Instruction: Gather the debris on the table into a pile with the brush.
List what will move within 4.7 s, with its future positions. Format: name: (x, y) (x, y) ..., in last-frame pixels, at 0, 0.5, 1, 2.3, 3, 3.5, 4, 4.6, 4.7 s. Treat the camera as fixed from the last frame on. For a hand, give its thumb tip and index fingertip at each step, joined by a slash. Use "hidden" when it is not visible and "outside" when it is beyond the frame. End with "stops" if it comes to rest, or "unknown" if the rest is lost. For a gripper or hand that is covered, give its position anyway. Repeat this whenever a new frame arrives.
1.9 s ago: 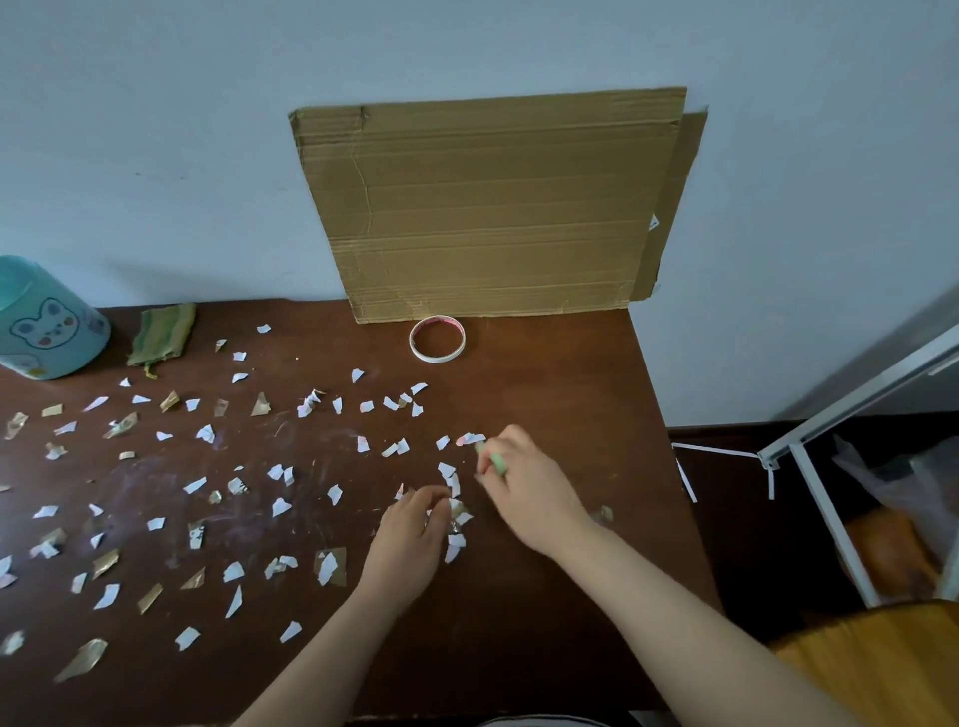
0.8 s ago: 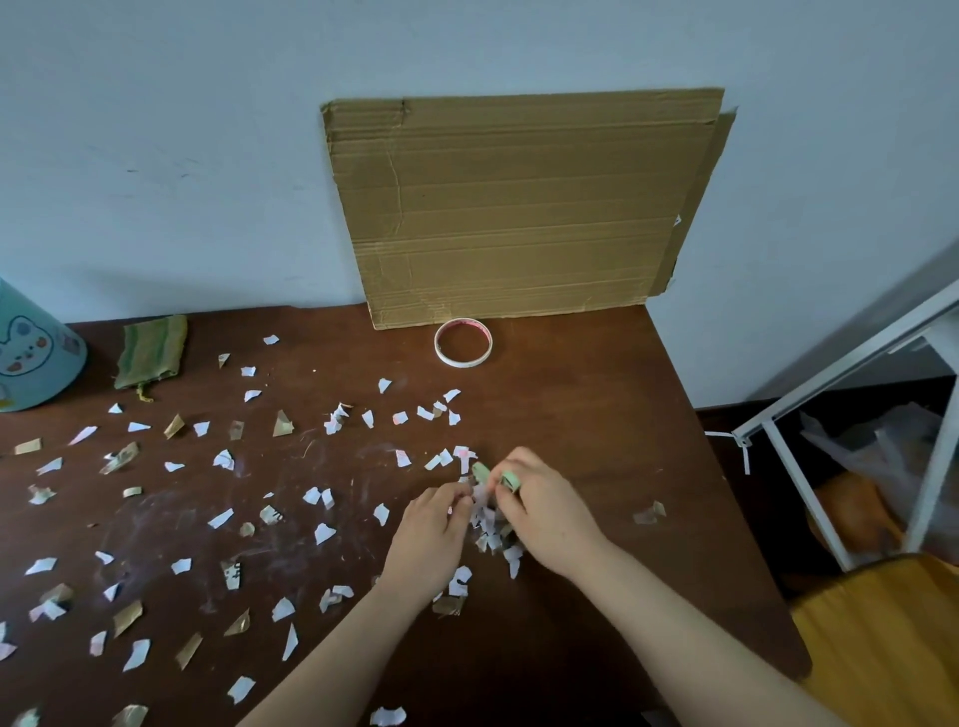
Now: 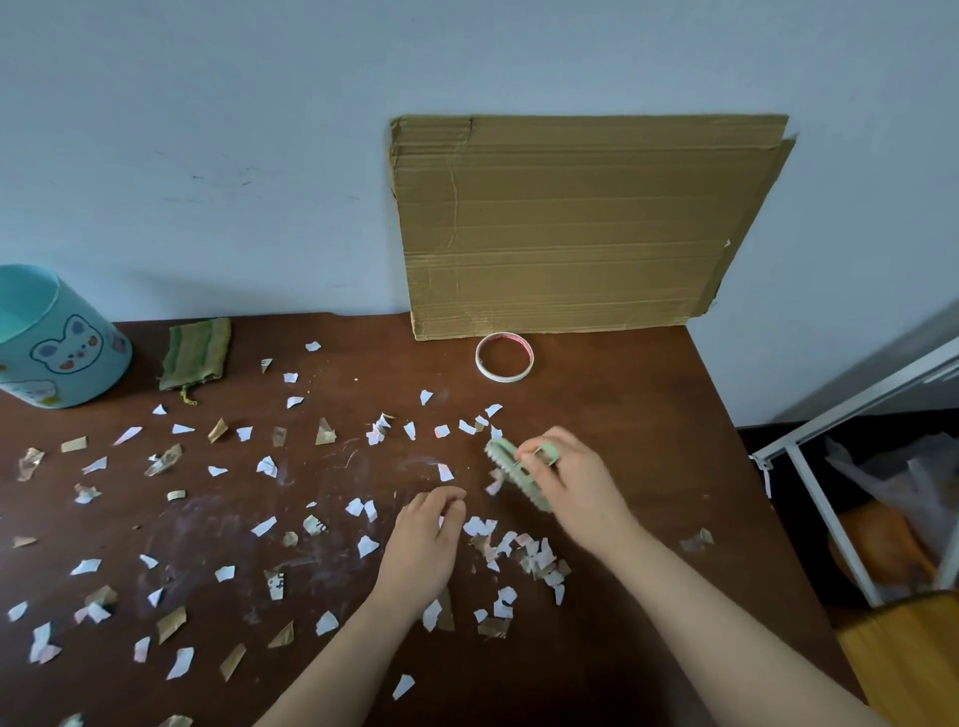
small green hand brush: (523, 471) (522, 471) (536, 482) (750, 533) (766, 530) (757, 525) (776, 521) (757, 516) (753, 516)
small brown tape scrap: (706, 535) (706, 535) (706, 535) (706, 535) (706, 535) hidden hidden (643, 514) (631, 508)
left hand: (455, 497)/(467, 488) (486, 476)/(466, 475) (453, 482)/(458, 486) (691, 560)/(681, 529) (692, 555)/(677, 521) (699, 551)/(690, 536) (704, 526)/(693, 530) (652, 505)/(653, 510) (643, 504)/(640, 506)
right hand: (524, 447)/(513, 459) (552, 435)/(531, 447) (565, 447)/(546, 459) (780, 496)/(763, 514) (798, 491)/(784, 508) (789, 490)/(772, 509) (810, 489)/(791, 506) (793, 484)/(773, 499) (789, 484)/(768, 499)

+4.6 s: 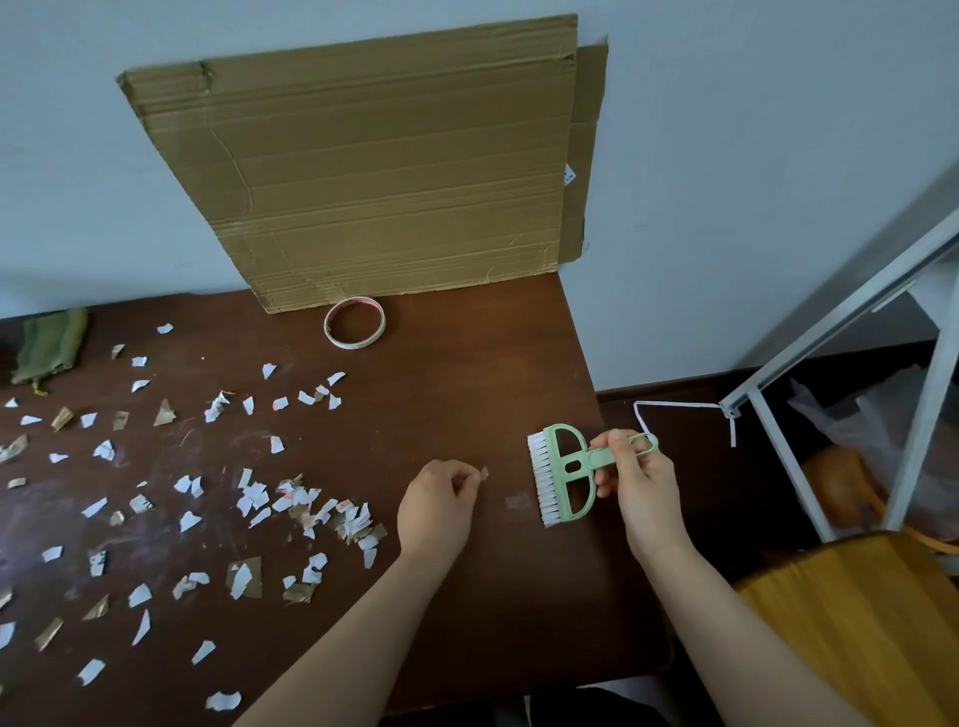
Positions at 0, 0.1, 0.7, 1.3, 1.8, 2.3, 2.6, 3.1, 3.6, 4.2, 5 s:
small green hand brush: (572, 469) (568, 469) (475, 463) (565, 463) (607, 472) (574, 484) (599, 457) (588, 472) stops
small brown tape scrap: (484, 474) (471, 468) (334, 465) stops
left hand: (472, 465)/(477, 469) (459, 464)/(464, 466) (326, 489)/(322, 501) (498, 497)/(490, 486) (535, 485)/(522, 487) (502, 480)/(502, 479) (524, 502)/(514, 490) (531, 490)/(519, 486) (521, 485)/(518, 485) stops
right hand: (611, 434)/(588, 450) (607, 433)/(584, 450) (507, 417)/(484, 443) (604, 423)/(581, 442) (643, 436)/(620, 453) (608, 448)/(588, 467) (639, 424)/(615, 442) (626, 438)/(604, 455) stops

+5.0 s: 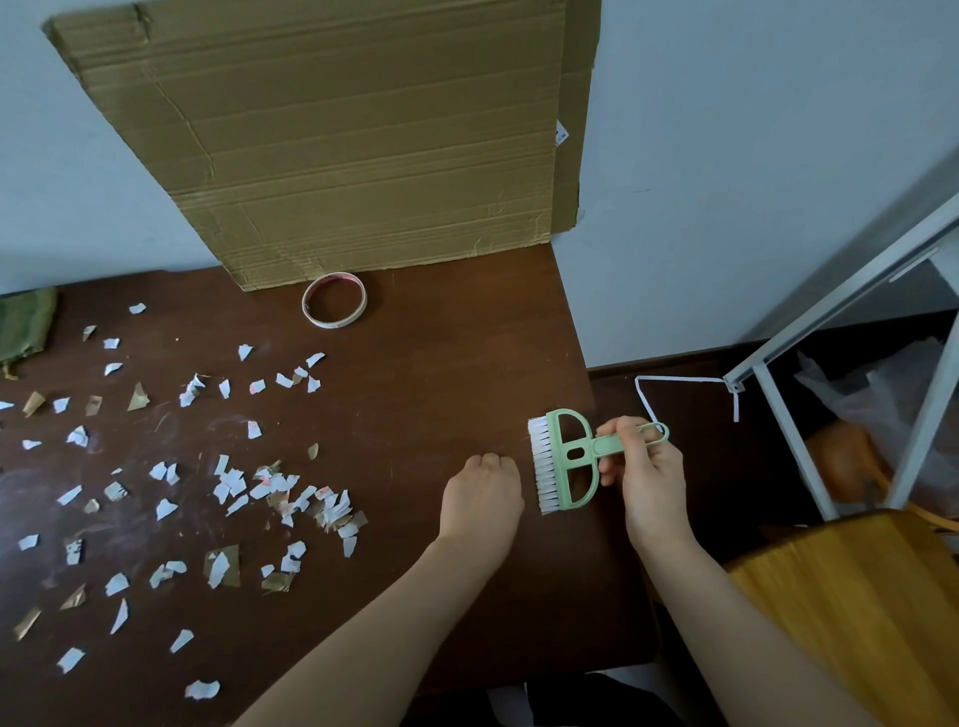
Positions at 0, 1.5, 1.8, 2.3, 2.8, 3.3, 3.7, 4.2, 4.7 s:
small green hand brush: (575, 454) (579, 455) (580, 456) (579, 458) (554, 450) (468, 442) (401, 437) (384, 445) (386, 442)
clear tape scrap: hidden (509, 485) (506, 483) (456, 449) (403, 413) (327, 449) (236, 460) (214, 473) (223, 477)
left hand: (507, 471)/(505, 463) (509, 468)/(502, 468) (507, 468)/(497, 475) (512, 475)/(505, 477) (401, 411)/(396, 416) (320, 451)/(321, 446) (226, 460)/(207, 472) (204, 468)/(190, 477) (216, 481)/(195, 455)
right hand: (619, 421)/(594, 436) (625, 422)/(599, 438) (626, 422)/(600, 438) (627, 424)/(600, 440) (600, 415)/(575, 432) (509, 397)/(483, 420) (441, 388)/(413, 414) (423, 394)/(394, 418) (419, 391)/(401, 414)

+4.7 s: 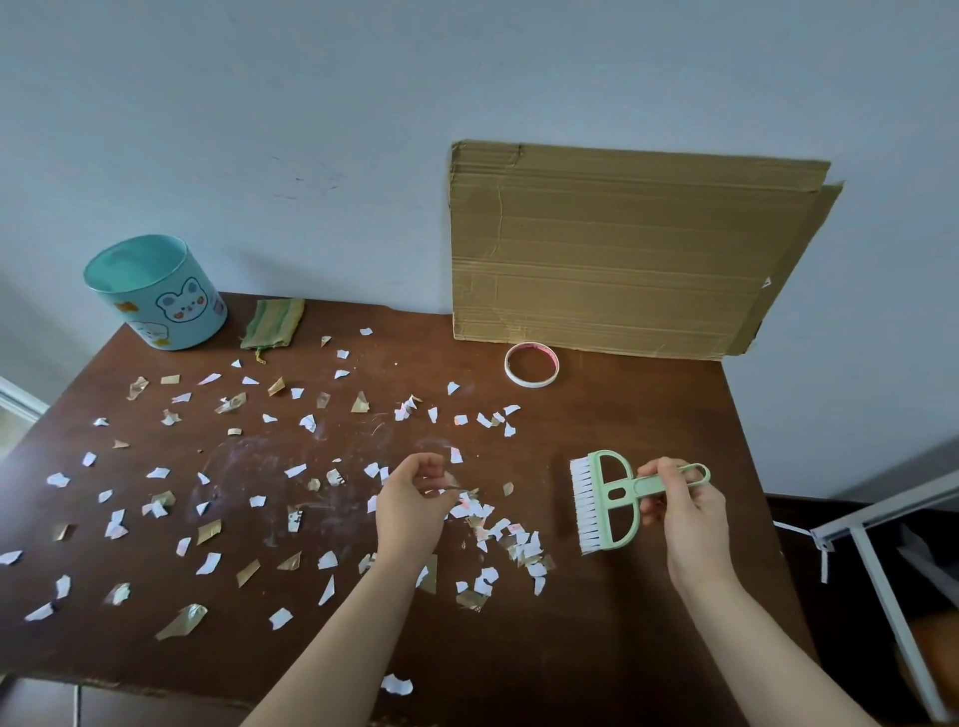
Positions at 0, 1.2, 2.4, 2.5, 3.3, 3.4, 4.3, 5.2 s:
small green hand brush: (616, 495) (507, 458) (531, 449) (531, 449) (543, 473) (535, 487) (504, 455) (511, 462)
clear tape scrap: (454, 489) hidden (497, 460) (496, 460) (474, 463) (473, 463) hidden hidden
left hand: (456, 490)/(448, 463) (464, 435)/(493, 461) (498, 466)/(494, 452) (498, 467)/(494, 452) (490, 479)/(483, 453) (482, 477)/(477, 451) (429, 474)/(438, 455) (420, 473)/(435, 465)
right hand: (658, 458)/(637, 474) (466, 470)/(473, 465) (501, 455)/(506, 464) (499, 455)/(504, 462) (493, 449)/(483, 451) (479, 456)/(475, 456) (470, 464)/(479, 457) (480, 462)/(480, 466)

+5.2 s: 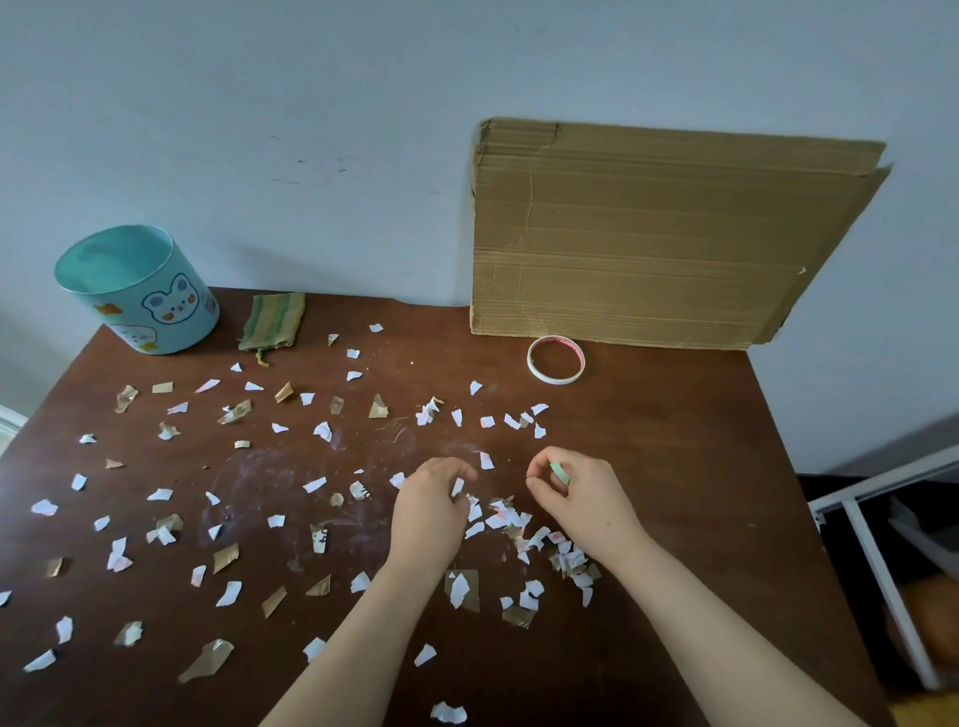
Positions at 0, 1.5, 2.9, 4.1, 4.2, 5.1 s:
small green hand brush: (560, 474) (665, 505) (564, 554) (508, 645) (518, 668) (414, 635)
bunch of white and brown paper scraps: (535, 540) (535, 540) (535, 540) (535, 540) (535, 540) (456, 531)
left hand: (457, 486)/(473, 477) (525, 476)/(506, 522) (460, 523)/(460, 557) (405, 564)/(404, 590) (411, 576)/(408, 603) (386, 574)/(382, 598)
right hand: (526, 474)/(527, 480) (656, 452)/(649, 455) (564, 518)/(574, 557) (491, 592)/(499, 625) (495, 623)/(505, 648) (406, 595)/(420, 624)

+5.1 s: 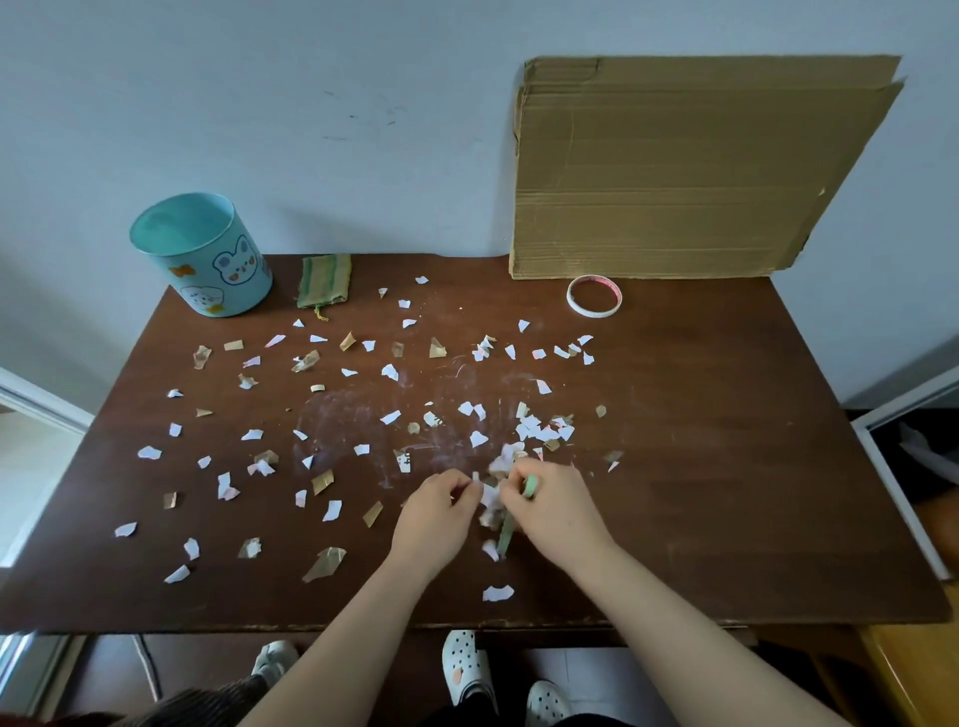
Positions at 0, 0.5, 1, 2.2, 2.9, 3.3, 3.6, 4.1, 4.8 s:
small green hand brush: (515, 514) (559, 493) (552, 466) (590, 418) (557, 411) (540, 397) (561, 390) (533, 377) (576, 355)
bunch of white and brown paper scraps: (509, 465) (499, 455) (491, 447) (475, 462) stops
left hand: (476, 477)/(474, 498) (480, 452)/(475, 473) (471, 433)/(468, 456) (468, 421)/(466, 439) (477, 411)/(475, 428) (500, 387)/(500, 371) (489, 389)/(499, 390) (478, 378)/(484, 406) (500, 370)/(503, 380)
right hand: (503, 484)/(519, 505) (541, 460)/(557, 482) (537, 433)/(549, 459) (586, 374)/(582, 397) (557, 378)/(550, 400) (547, 363)/(541, 388) (576, 357)/(567, 381) (524, 372)/(529, 395) (571, 332)/(567, 347)

